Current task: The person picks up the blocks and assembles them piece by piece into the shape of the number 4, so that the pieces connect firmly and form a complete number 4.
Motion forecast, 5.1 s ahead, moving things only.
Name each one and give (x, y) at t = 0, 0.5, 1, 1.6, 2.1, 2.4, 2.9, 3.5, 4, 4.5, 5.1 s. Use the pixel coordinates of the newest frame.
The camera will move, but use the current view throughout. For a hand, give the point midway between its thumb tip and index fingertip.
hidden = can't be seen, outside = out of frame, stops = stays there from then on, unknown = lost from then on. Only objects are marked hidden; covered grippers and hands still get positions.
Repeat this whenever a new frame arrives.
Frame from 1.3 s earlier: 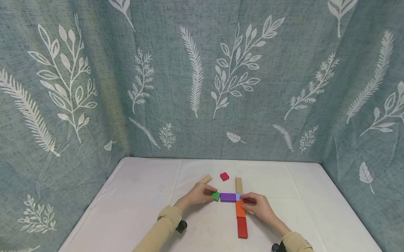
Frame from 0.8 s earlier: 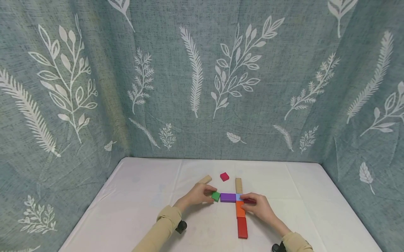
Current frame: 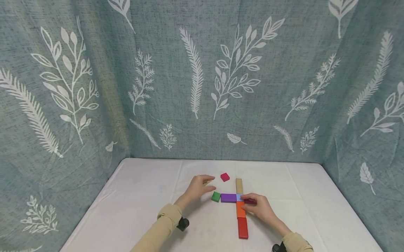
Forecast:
long plain wooden block: (205, 182) (205, 182) (205, 182) (205, 182) (204, 182) (204, 183) (204, 182) (204, 182) (206, 178) (208, 171) (215, 168)
left hand: (207, 181) (199, 170) (194, 169) (195, 175) (195, 179) (195, 180) (195, 181) (195, 181) (198, 176) (200, 169) (207, 167)

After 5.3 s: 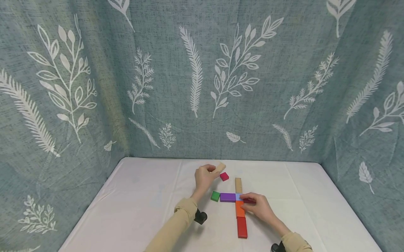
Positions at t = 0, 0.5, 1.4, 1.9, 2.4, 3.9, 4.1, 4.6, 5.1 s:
long plain wooden block: (218, 169) (223, 178) (224, 183) (222, 183) stops
left hand: (209, 169) (216, 176) (216, 181) (214, 181) (213, 182) (212, 184) (212, 184) (213, 176) (210, 163)

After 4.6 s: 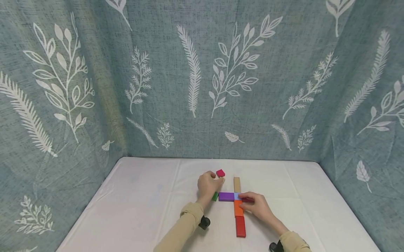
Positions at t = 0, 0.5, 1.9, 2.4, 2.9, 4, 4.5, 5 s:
small crimson square block: (220, 173) (220, 173) (220, 173) (221, 173) (219, 172) (213, 165) (215, 158) (220, 158)
left hand: (211, 176) (208, 163) (211, 169) (212, 171) (210, 170) (204, 163) (207, 157) (211, 156)

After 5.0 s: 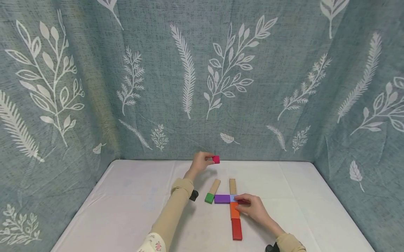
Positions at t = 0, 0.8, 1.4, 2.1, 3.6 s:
small crimson square block: (216, 160) (220, 171) (219, 175) stops
left hand: (206, 158) (211, 167) (210, 171) (210, 173) (210, 175)

